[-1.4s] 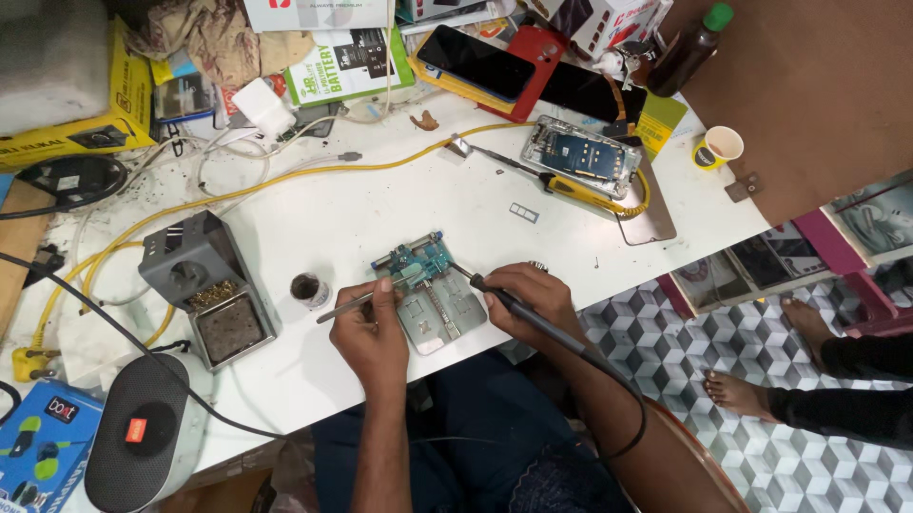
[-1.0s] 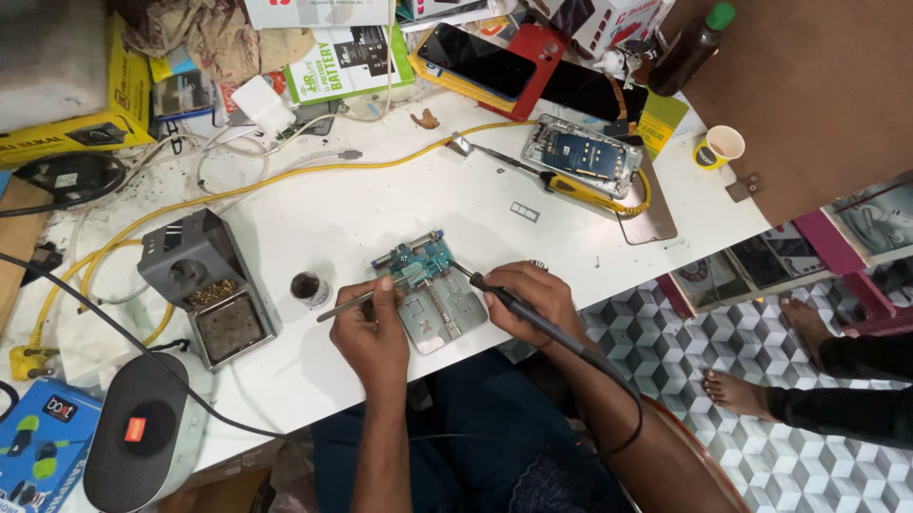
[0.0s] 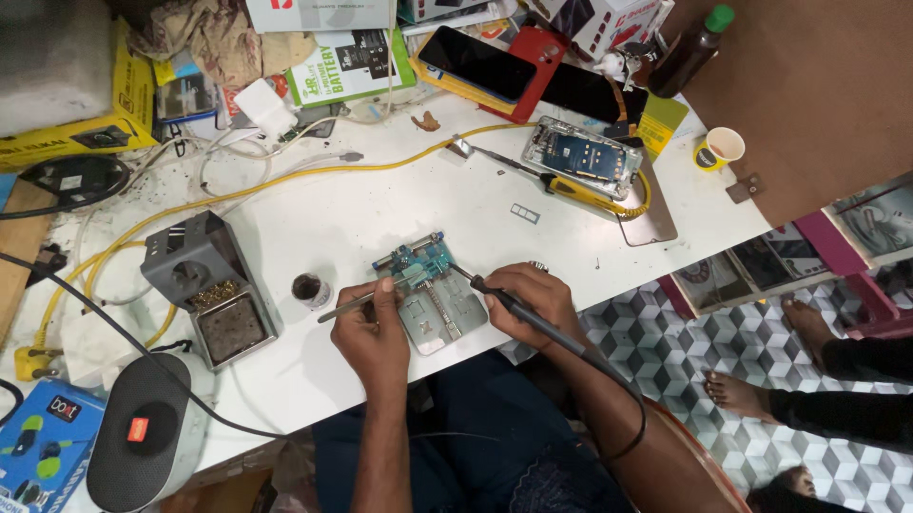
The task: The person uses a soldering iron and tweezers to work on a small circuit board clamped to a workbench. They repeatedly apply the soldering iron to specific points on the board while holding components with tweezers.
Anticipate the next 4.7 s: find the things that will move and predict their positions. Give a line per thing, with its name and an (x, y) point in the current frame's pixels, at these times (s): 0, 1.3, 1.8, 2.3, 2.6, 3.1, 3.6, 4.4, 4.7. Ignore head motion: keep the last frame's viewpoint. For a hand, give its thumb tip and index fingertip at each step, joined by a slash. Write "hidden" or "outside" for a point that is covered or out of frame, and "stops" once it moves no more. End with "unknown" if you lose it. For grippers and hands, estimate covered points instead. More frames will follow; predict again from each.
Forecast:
black corded soldering iron: (535, 319) (565, 264) (573, 271) (582, 257) (570, 281) (558, 251) (549, 261) (529, 266) (533, 262)
metal tweezers: (359, 301) (362, 303) (371, 296) (352, 306) (350, 317) (342, 304) (352, 304) (340, 313) (345, 311)
left hand: (385, 279)/(387, 285) (382, 287)/(386, 288) (390, 282)/(394, 284) (372, 291)/(378, 294) (368, 294)/(377, 297) (358, 287)/(365, 286) (383, 285)/(383, 281) (373, 290)/(375, 292) (373, 289)/(375, 294)
right hand: (485, 297)/(488, 283) (542, 253)/(537, 239) (549, 258)/(539, 246) (574, 241)/(548, 237) (530, 278)/(533, 256) (519, 257)/(522, 246) (509, 260)/(512, 252) (495, 269)/(498, 261) (488, 267)/(492, 267)

